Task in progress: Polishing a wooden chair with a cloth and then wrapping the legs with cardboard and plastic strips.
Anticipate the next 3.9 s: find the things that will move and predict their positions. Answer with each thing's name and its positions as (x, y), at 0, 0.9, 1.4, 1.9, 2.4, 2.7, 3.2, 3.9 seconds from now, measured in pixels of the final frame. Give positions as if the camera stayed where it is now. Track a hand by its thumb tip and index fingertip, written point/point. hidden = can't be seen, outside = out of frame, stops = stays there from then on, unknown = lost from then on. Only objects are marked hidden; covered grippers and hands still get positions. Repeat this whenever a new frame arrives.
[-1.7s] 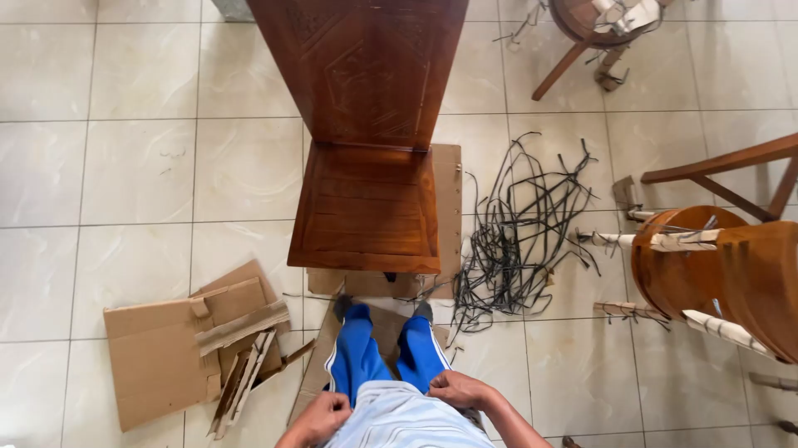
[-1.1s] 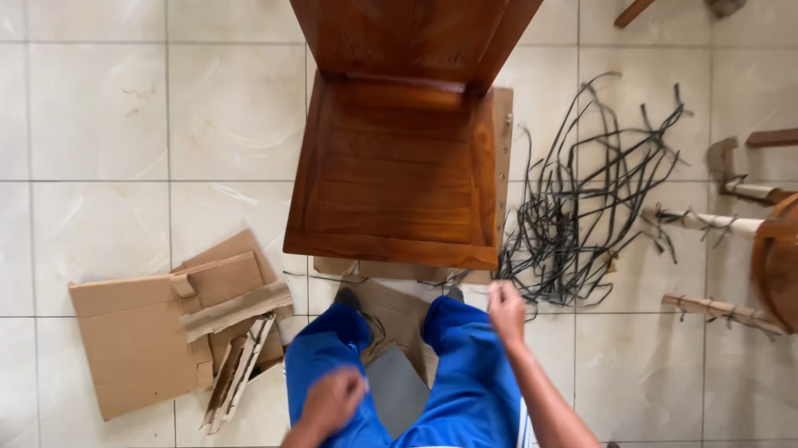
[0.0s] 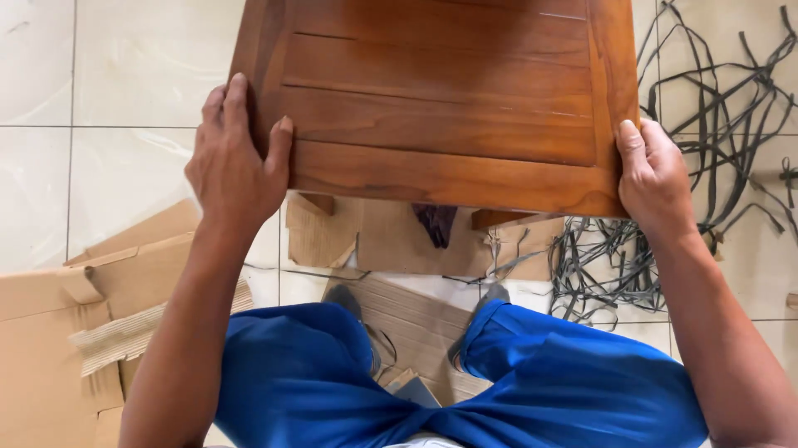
dark purple polishing cloth: (435, 223) (426, 225) (433, 245) (442, 263) (519, 188) (521, 172) (481, 160) (522, 142)
left hand: (285, 126)/(235, 76) (310, 139)/(268, 103) (311, 156)/(277, 126) (315, 149)/(279, 118) (322, 156)/(283, 124) (326, 161)/(288, 127) (328, 159)/(289, 128) (290, 153)/(280, 130)
right hand: (625, 126)/(615, 123) (440, 236)/(435, 208) (431, 245)/(445, 230) (448, 277)/(448, 246) (505, 233)/(515, 179) (498, 196)/(500, 156) (450, 188)/(458, 143) (474, 156)/(498, 113)

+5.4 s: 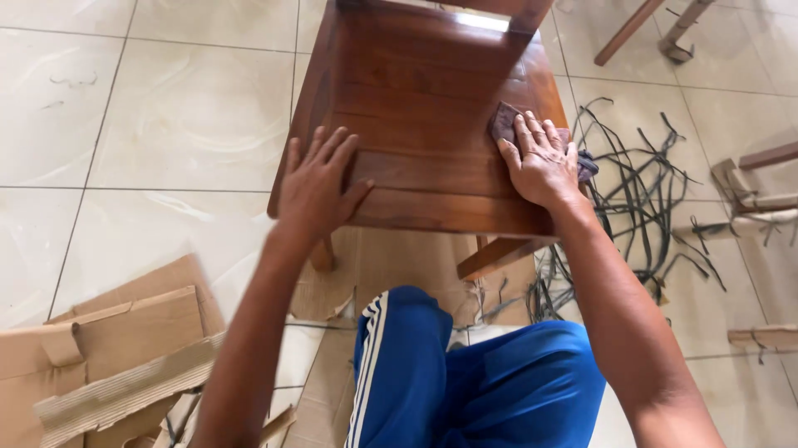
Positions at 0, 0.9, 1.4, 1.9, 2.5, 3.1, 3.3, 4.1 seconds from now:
dark purple polishing cloth: (539, 141) (464, 166) (568, 181) (556, 158) (382, 123) (441, 57) (483, 56) (539, 85)
left hand: (370, 180)/(351, 132) (381, 208)/(363, 157) (374, 206)/(357, 164) (376, 208)/(357, 164) (372, 204)/(351, 166) (427, 117)/(414, 99) (455, 93)/(445, 74) (462, 95)/(453, 70)
right hand: (503, 146)/(520, 117) (449, 201)/(433, 166) (536, 196)/(549, 167) (513, 169)/(538, 139) (349, 163)/(351, 117) (418, 75)/(413, 46) (468, 76)/(464, 46) (497, 99)/(527, 68)

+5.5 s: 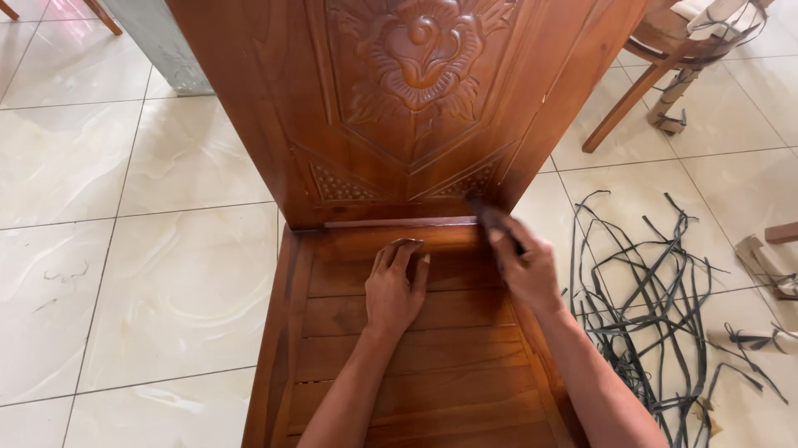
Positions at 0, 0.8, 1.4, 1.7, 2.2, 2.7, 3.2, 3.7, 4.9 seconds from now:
dark purple polishing cloth: (495, 230) (467, 153) (371, 150) (341, 197) (414, 94) (538, 123) (553, 112) (509, 149) (436, 138)
left hand: (425, 258)/(417, 240) (430, 265)/(424, 255) (430, 262)/(427, 256) stops
right hand: (491, 238)/(490, 216) (429, 183)/(418, 154) (347, 190)/(319, 161) (343, 234)/(314, 217) (375, 144)/(366, 94) (491, 152)/(514, 111) (507, 146)/(546, 99) (461, 185)/(485, 139) (393, 180)/(402, 132)

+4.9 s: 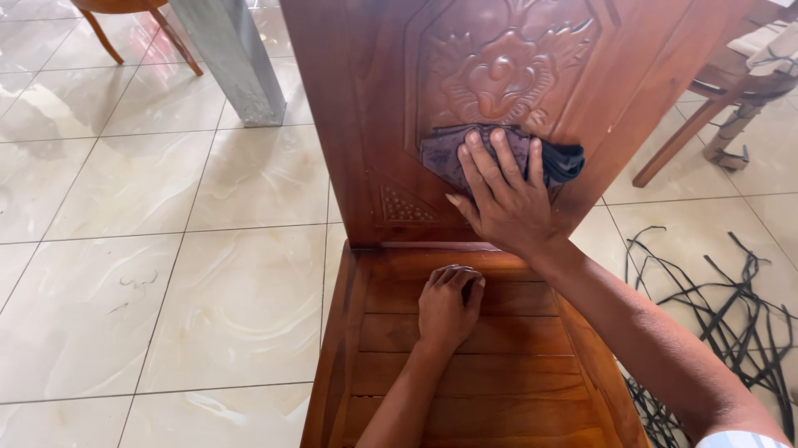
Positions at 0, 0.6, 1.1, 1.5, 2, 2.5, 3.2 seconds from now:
dark purple polishing cloth: (496, 156) (438, 150) (370, 138) (464, 87) (598, 114) (611, 95) (509, 123)
right hand: (452, 194)/(464, 149) (402, 193)/(397, 147) (349, 190)/(326, 142) (417, 141)/(426, 78) (544, 144)/(583, 98) (552, 122)/(609, 75) (458, 156)/(485, 107)

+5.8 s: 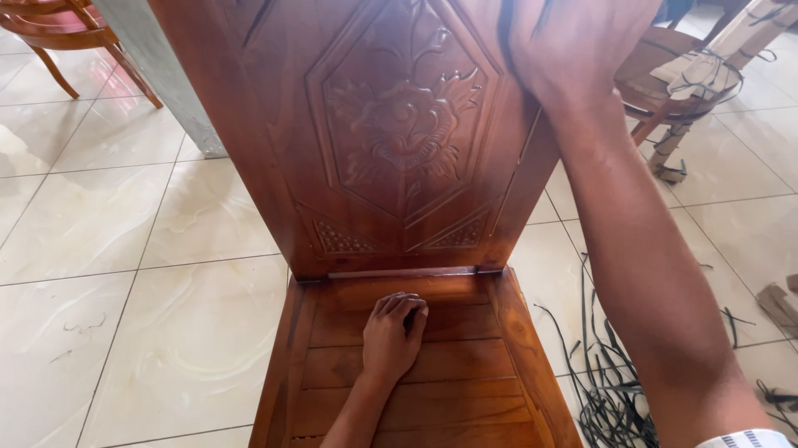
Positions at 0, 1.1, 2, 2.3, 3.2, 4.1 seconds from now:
dark purple polishing cloth: (507, 31) (481, 300) (407, 286) (482, 294) (538, 388) outside
left hand: (423, 310)/(421, 303) (422, 310)/(420, 303) (421, 309)/(419, 307) (427, 310)/(423, 310) (445, 351)/(441, 330) outside
right hand: (517, 14)/outside (461, 323)/(461, 292) (382, 319)/(382, 276) (446, 307)/(455, 277) (518, 421)/(536, 377) outside

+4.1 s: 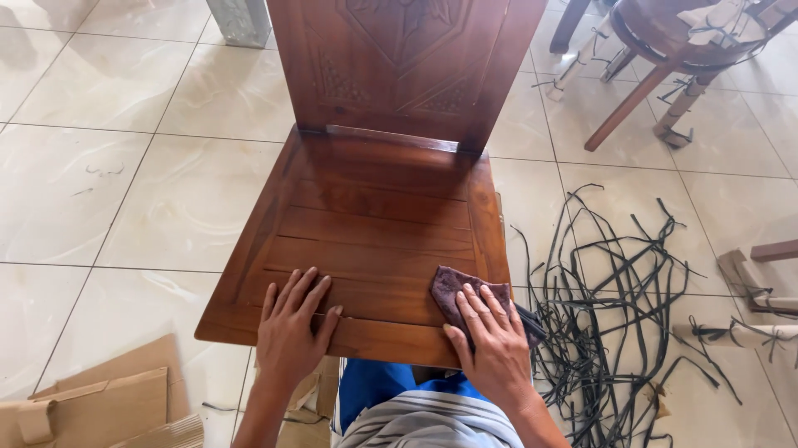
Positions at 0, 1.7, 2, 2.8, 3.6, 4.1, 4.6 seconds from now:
dark purple polishing cloth: (480, 305) (487, 296) (489, 293) (479, 291) (495, 291) (494, 287) (375, 282)
right hand: (450, 327)/(462, 294) (456, 319)/(467, 285) (453, 320)/(467, 284) (452, 308)/(463, 279) (461, 295)/(479, 271) (451, 296)/(483, 265) (321, 308)/(356, 258)

